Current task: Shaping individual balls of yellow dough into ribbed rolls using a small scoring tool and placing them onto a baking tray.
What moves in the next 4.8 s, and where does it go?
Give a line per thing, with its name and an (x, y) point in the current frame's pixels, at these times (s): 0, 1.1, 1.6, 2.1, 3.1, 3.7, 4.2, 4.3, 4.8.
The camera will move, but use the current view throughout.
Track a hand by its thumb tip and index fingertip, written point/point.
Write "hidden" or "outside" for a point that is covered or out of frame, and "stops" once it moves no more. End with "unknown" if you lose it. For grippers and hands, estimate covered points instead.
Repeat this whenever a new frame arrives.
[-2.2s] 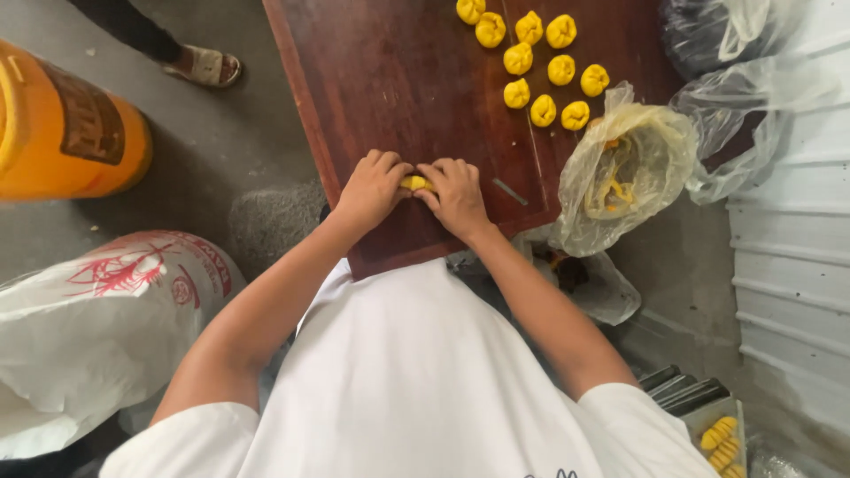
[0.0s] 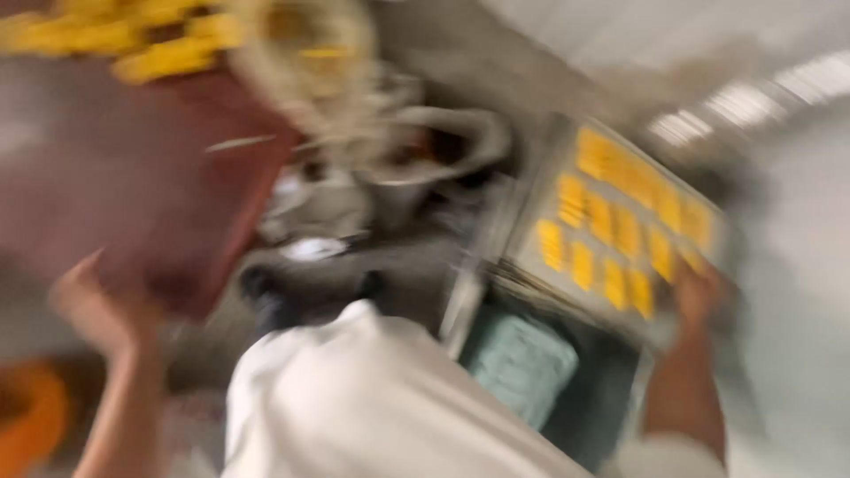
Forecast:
yellow dough piece: (141, 55) (141, 55) (139, 135) (137, 219) (119, 219) (104, 215) (125, 179) (140, 186) (144, 188)
left hand: (135, 249)/(124, 244) (95, 224)/(84, 205) (103, 212)/(98, 198) (129, 232)/(101, 209) (123, 225)/(120, 218) (111, 224)/(94, 208) (102, 216)/(78, 194) (100, 216)/(74, 193) (94, 213)/(70, 192)

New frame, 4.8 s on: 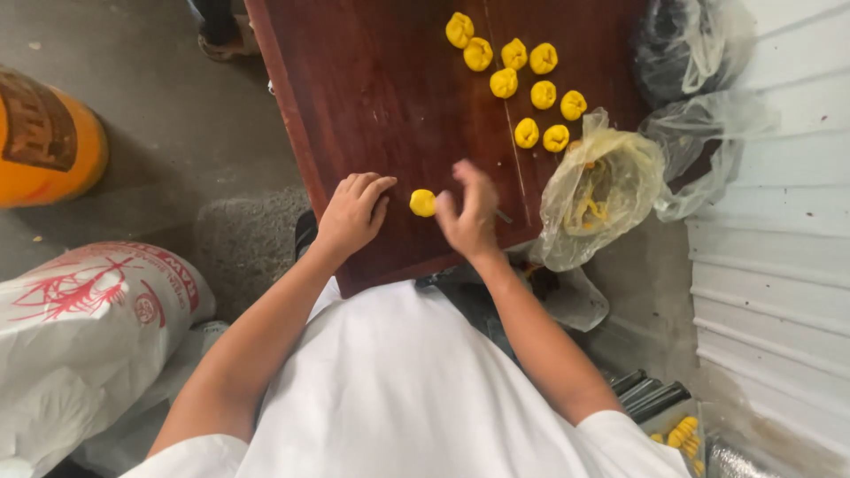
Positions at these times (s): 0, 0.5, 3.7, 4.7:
small thin scoring blade: (503, 215) (503, 215) (496, 186) (440, 204)
left hand: (385, 197)/(392, 176) (380, 195)/(386, 175) (402, 247)/(412, 208) (403, 233)/(412, 193)
right hand: (436, 200)/(450, 168) (431, 165)/(451, 135) (505, 195)/(509, 194) (440, 227)/(444, 205)

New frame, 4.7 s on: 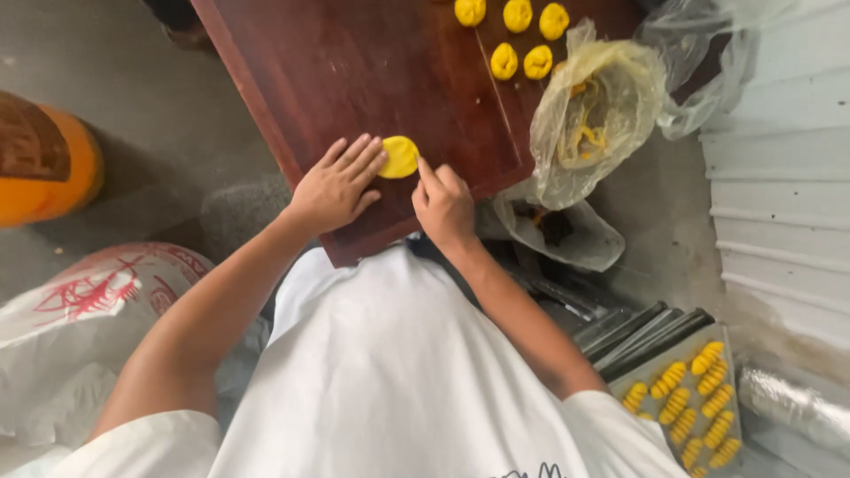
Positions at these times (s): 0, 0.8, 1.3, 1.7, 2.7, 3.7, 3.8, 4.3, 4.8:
yellow dough piece: (396, 157) (393, 160) (389, 161) (388, 158) (387, 132) (381, 138) (385, 149) (386, 158) (388, 178)
small thin scoring blade: (418, 158) (406, 156) (395, 172) (419, 156) hidden hidden hidden hidden (438, 160)
left hand: (382, 194)/(385, 149) (377, 191)/(378, 149) (368, 182)/(366, 141) (365, 171)/(359, 133) (372, 140)/(375, 111) (375, 139)/(374, 120) (376, 153)/(378, 134) (380, 170)/(376, 134) (380, 192)/(379, 165)
right hand: (420, 182)/(420, 158) (405, 182)/(403, 161) (395, 189)/(392, 168) (426, 177)/(419, 156) (406, 132)/(390, 115) (388, 137)/(386, 117) (392, 157)/(387, 133) (389, 168)/(386, 135) (390, 192)/(392, 164)

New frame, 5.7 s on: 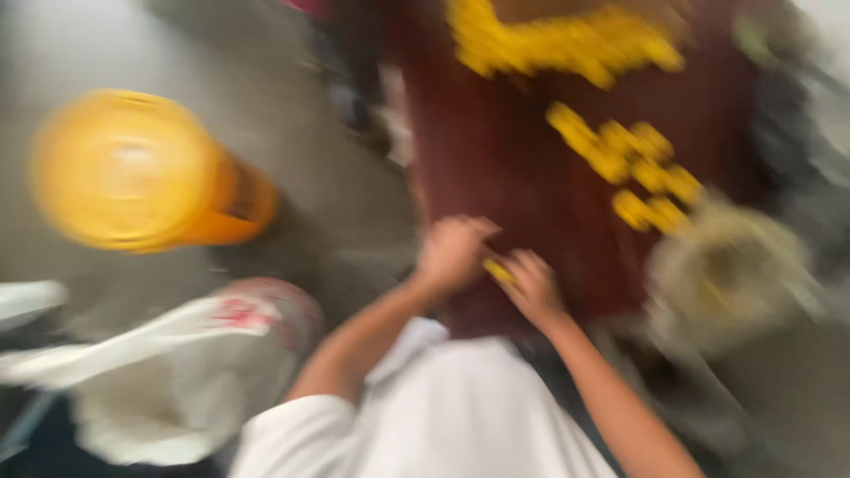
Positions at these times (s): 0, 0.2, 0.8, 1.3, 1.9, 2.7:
yellow dough piece: (498, 271) (522, 405) outside outside outside outside
left hand: (486, 250)/(494, 229) (521, 352)/(533, 330) (453, 251)/(457, 232) unknown
right hand: (500, 272)/(498, 255) (515, 379)/(528, 369) outside outside outside outside

